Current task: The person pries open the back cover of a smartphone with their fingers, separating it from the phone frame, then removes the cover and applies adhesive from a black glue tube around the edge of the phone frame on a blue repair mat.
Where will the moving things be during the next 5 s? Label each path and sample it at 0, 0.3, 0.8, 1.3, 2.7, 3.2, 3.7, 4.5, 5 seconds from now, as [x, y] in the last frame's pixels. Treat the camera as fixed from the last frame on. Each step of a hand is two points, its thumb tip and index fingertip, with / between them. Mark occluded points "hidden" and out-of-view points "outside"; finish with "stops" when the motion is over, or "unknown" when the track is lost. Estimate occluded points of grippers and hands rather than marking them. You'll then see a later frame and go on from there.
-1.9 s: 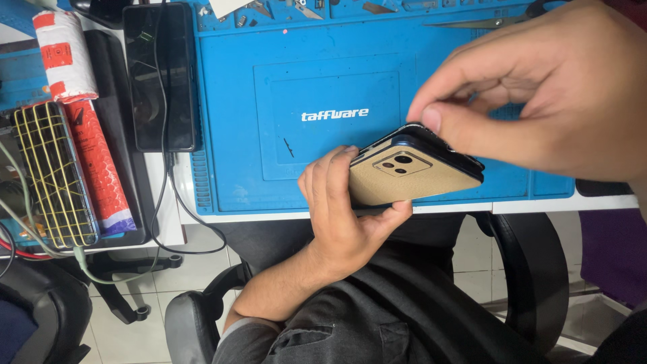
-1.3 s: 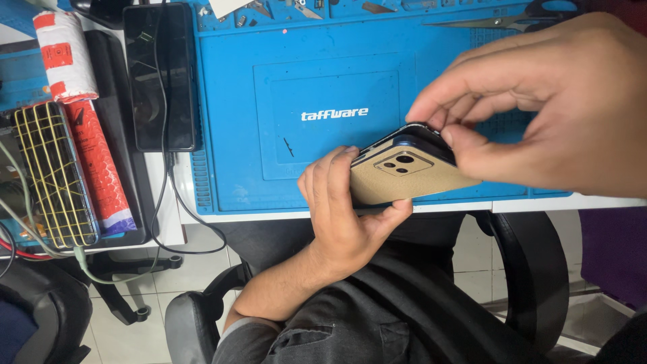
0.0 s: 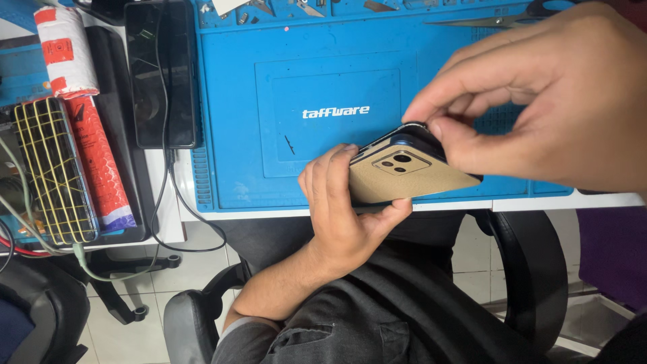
gold-backed smartphone body: [407, 171] [408, 170] [408, 170] [414, 175] [423, 181] [420, 180] [412, 174] stops
phone screen panel with silver back: [413, 127] [414, 127] [415, 127] [422, 133] [433, 142] [432, 142] [420, 134] stops
left hand: [408, 192]/[352, 147] [407, 192]/[354, 148] [408, 192]/[352, 147] [412, 195]/[357, 147] [417, 200]/[367, 151] [418, 201]/[366, 152] [414, 199]/[359, 149] [409, 190]/[356, 145] [410, 196]/[357, 147]
right hand: [437, 127]/[420, 114] [430, 124]/[414, 112] [494, 87]/[461, 89] [456, 117]/[442, 105] [453, 129]/[443, 125] [453, 134]/[438, 123] [484, 113]/[446, 94] [435, 129]/[449, 123] [454, 133]/[474, 126]

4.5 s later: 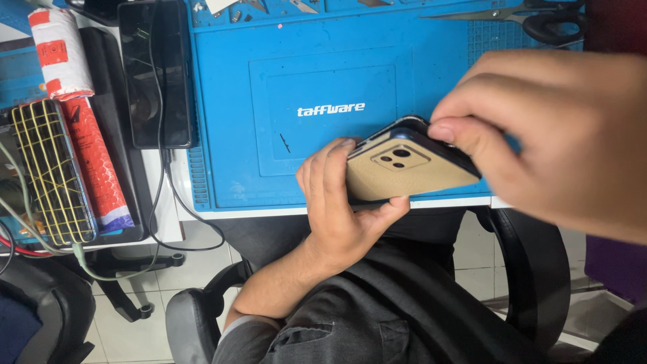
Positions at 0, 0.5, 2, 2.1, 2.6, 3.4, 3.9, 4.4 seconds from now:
gold-backed smartphone body: [406, 168] [404, 171] [132, 218] [131, 222] [236, 216] [361, 150] [352, 160] [328, 157]
phone screen panel with silver back: [416, 122] [414, 126] [133, 208] [133, 213] [243, 208] [387, 141] [420, 124] [446, 149]
left hand: [405, 189]/[349, 143] [407, 194]/[350, 145] [182, 261]/[168, 165] [178, 262]/[173, 166] [225, 256]/[282, 184] [409, 214]/[362, 114] [395, 206]/[327, 105] [328, 203]/[273, 120]
right hand: [428, 125]/[443, 120] [449, 130]/[469, 122] [377, 277]/[363, 271] [365, 210]/[354, 209] [310, 123]/[310, 121] [407, 218]/[388, 106] [420, 198]/[399, 107] [413, 200]/[411, 114]

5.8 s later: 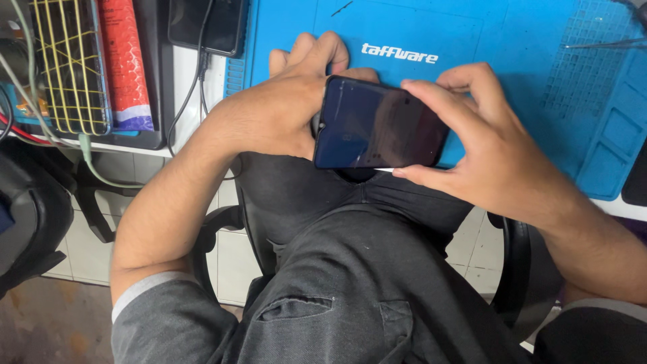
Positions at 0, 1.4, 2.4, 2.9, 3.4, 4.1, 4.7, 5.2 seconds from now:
gold-backed smartphone body: [376, 121] [390, 109] stops
phone screen panel with silver back: [382, 125] [621, 96] outside outside outside [564, 126] [550, 126] [536, 127]
left hand: [337, 170]/[378, 91] [386, 180]/[403, 84] [476, 209]/[468, 173] [520, 180]/[573, 156] [414, 256]/[435, 257] [396, 230]/[401, 183] [330, 153]/[333, 144] [367, 197]/[388, 140]
right hand: [400, 180]/[406, 89] [619, 182]/[579, 109] outside/[562, 97] outside/[560, 97] outside/[577, 94] [644, 137]/[584, 101] [545, 180]/[550, 154] [545, 184]/[546, 147]

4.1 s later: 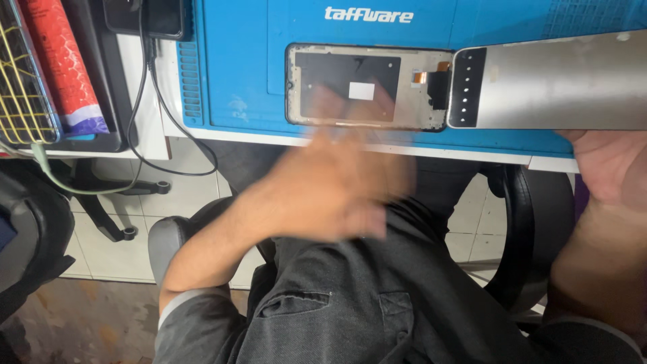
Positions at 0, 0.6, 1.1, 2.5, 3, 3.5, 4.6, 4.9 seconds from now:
phone screen panel with silver back: [556, 84] [551, 83] [538, 88] stops
left hand: [387, 213]/[389, 161] [306, 137]/[309, 127] [350, 181]/[367, 117] [199, 49]/[185, 45] [222, 82]/[226, 63] [251, 43]/[238, 29] [281, 72]/[273, 69] [282, 70]/[273, 74]
right hand: outside/[590, 50] [550, 142]/[555, 113] [551, 146]/[551, 106] [449, 246]/[439, 235] outside outside [332, 35]/[323, 20] [319, 37]/[312, 14]

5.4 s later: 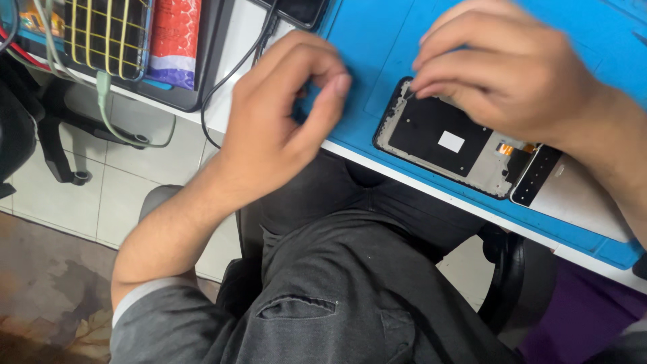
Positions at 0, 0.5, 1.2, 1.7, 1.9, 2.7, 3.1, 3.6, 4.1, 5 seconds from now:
gold-backed smartphone body: [456, 139] [456, 139] [456, 139] [456, 139] [456, 139] [456, 139] [456, 139] [456, 139] [453, 139] [480, 135]
phone screen panel with silver back: [586, 196] [586, 196] [586, 196] [586, 196] [586, 196] [586, 196] [586, 196] [586, 196] [574, 195] [600, 185]
left hand: [345, 92]/[336, 91] [349, 145]/[349, 124] [349, 145]/[355, 121] [349, 145]/[358, 119] [349, 143]/[359, 118] [356, 149]/[387, 125] [354, 148]/[387, 125] [349, 151]/[382, 129] [368, 172]/[404, 53] [369, 100]/[388, 39]
right hand: [420, 92]/[424, 83] [406, 107]/[407, 102] [413, 104]/[406, 101] [407, 108]/[404, 100] [406, 105]/[403, 98] [430, 112]/[404, 102] [431, 108]/[405, 95] [454, 150]/[446, 87] [546, 231]/[597, 168] outside

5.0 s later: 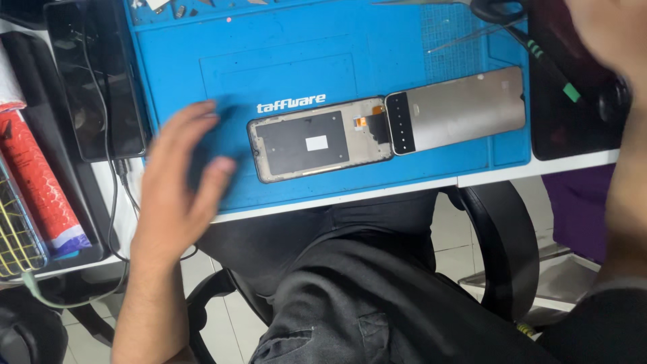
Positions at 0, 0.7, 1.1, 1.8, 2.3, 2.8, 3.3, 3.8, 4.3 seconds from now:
black glue tube: hidden [408, 224] [377, 219] [381, 195] [395, 175] [371, 219] [350, 230] [342, 216] [367, 183]
small white glue cap: hidden [326, 238] [310, 225] [280, 201] [174, 116] stops
left hand: [230, 164]/[207, 121] [318, 256]/[310, 244] [304, 242]/[307, 227] [297, 220]/[285, 197] [272, 183]/[260, 138] [310, 191]/[313, 174] [307, 197]/[309, 179] [295, 179]/[299, 162] [271, 180]/[228, 103]
right hand: [516, 77]/[526, 13] [405, 226]/[410, 201] [362, 235]/[374, 199] [361, 220]/[370, 178] [374, 191]/[388, 155] [341, 225]/[356, 217] [329, 234]/[331, 230] [328, 206]/[325, 212] [335, 189]/[343, 158]

